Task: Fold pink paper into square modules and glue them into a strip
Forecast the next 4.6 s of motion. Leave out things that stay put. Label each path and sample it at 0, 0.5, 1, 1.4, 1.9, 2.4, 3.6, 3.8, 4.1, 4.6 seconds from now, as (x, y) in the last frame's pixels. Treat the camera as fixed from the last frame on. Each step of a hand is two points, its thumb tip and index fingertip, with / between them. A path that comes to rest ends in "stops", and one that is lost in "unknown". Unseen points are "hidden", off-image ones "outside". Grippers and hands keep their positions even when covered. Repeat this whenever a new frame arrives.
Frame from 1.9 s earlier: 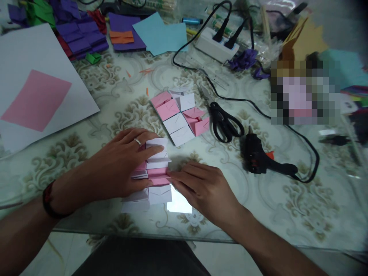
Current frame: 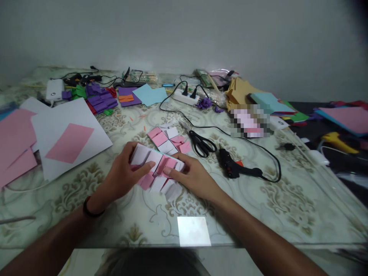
long pink and white folded paper strip: (156, 170) (164, 186) (164, 196) (161, 167) (160, 161) (160, 166) (159, 169) (157, 168) (156, 167) (158, 169)
left hand: (153, 162)/(142, 152) (162, 177)/(153, 160) (162, 184)/(154, 190) (152, 159)/(147, 161) (152, 159)/(147, 141) (155, 162)/(154, 152) (160, 170)/(159, 165) (161, 169)/(159, 165) (157, 168)/(155, 168) (152, 164)/(150, 163)
right hand: (161, 167)/(162, 163) (164, 177)/(172, 179) (160, 183)/(167, 184) (179, 160)/(182, 140) (179, 156)/(185, 136) (172, 162)/(172, 152) (167, 169)/(167, 166) (165, 170)/(166, 168) (169, 166)/(177, 156) (169, 165)/(176, 172)

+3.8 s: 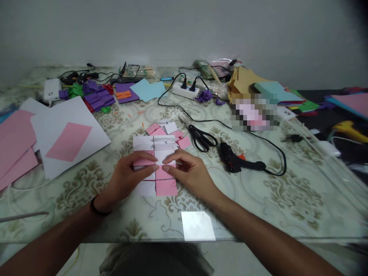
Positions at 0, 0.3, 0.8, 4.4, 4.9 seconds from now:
long pink and white folded paper strip: (155, 165) (153, 163) (155, 165) (159, 165) (163, 163)
left hand: (159, 166)/(156, 162) (155, 164)/(152, 164) (149, 160)/(147, 160) (150, 162)/(149, 156) (152, 162)/(149, 158)
right hand: (163, 166)/(163, 164) (165, 162)/(174, 152) (165, 161)/(174, 168) (205, 137)/(205, 134) unknown

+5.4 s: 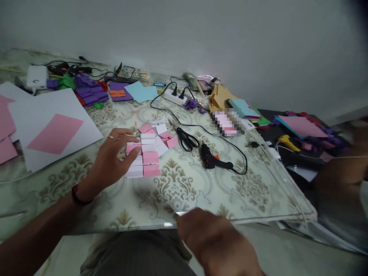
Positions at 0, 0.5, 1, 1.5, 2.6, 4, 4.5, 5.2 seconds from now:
left hand: (139, 151)/(140, 146) (153, 185)/(156, 176) (154, 185)/(156, 177) (156, 184)/(158, 176) (159, 184)/(160, 188) (150, 165)/(151, 163) (153, 168)/(154, 161) (152, 167)/(158, 165)
right hand: (172, 234)/(181, 231) (169, 192)/(186, 180) (165, 184)/(178, 174) (163, 179)/(174, 172) (175, 185)/(183, 187) (158, 162)/(162, 145) (159, 166)/(164, 148) (159, 171)/(163, 151)

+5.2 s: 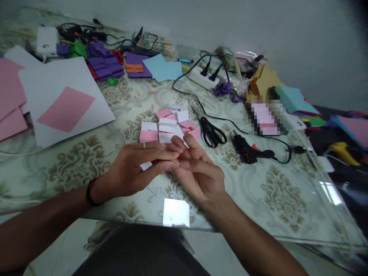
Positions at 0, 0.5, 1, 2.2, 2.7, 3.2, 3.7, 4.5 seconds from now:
left hand: (171, 163)/(179, 161) (174, 166)/(179, 162) (177, 171)/(178, 168) (175, 173)/(181, 170) (173, 171)/(179, 172) (149, 131)/(151, 125) (150, 142)/(151, 143) (155, 133)/(146, 116)
right hand: (182, 169)/(190, 145) (182, 166)/(187, 147) (177, 164)/(187, 150) (179, 160)/(184, 151) (180, 160)/(180, 155) (197, 134)/(196, 136) (171, 146)/(165, 142) (170, 143)/(169, 145)

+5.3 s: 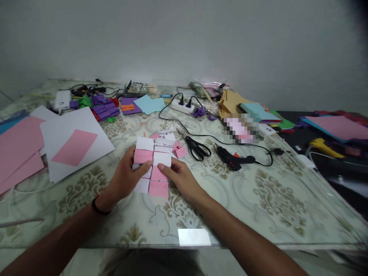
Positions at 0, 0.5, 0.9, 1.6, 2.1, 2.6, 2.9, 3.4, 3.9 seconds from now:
long pink and white folded paper strip: (152, 166) (153, 170) (153, 171) (155, 174) (153, 179) (152, 180) (151, 183) (150, 184) (151, 181)
left hand: (151, 160)/(147, 154) (154, 164)/(150, 155) (155, 167)/(152, 157) (157, 167)/(155, 170) (152, 162)/(142, 139) (153, 167)/(152, 157) (152, 163)/(151, 161) (151, 161)/(149, 159) (148, 166)/(152, 169)
right hand: (158, 164)/(154, 164) (157, 168)/(154, 166) (156, 169)/(155, 169) (162, 164)/(168, 176) (156, 168)/(166, 178) (163, 161)/(164, 161) (161, 163)/(165, 166) (162, 164)/(165, 152) (162, 170)/(163, 165)

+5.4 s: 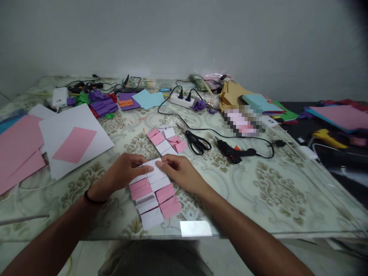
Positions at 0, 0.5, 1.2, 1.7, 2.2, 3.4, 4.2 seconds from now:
long pink and white folded paper strip: (153, 192) (153, 188) (149, 179) (150, 177) (150, 177) (141, 170) (138, 141)
left hand: (153, 167)/(147, 174) (152, 165)/(146, 171) (145, 156)/(143, 150) (157, 172)/(163, 162) (159, 177)/(163, 168) (85, 143)/(69, 131) unknown
right hand: (155, 164)/(163, 171) (153, 169)/(159, 173) (170, 168)/(168, 151) (166, 175)/(168, 156) (161, 174)/(165, 159) (155, 187)/(144, 183) (160, 146)/(146, 142)

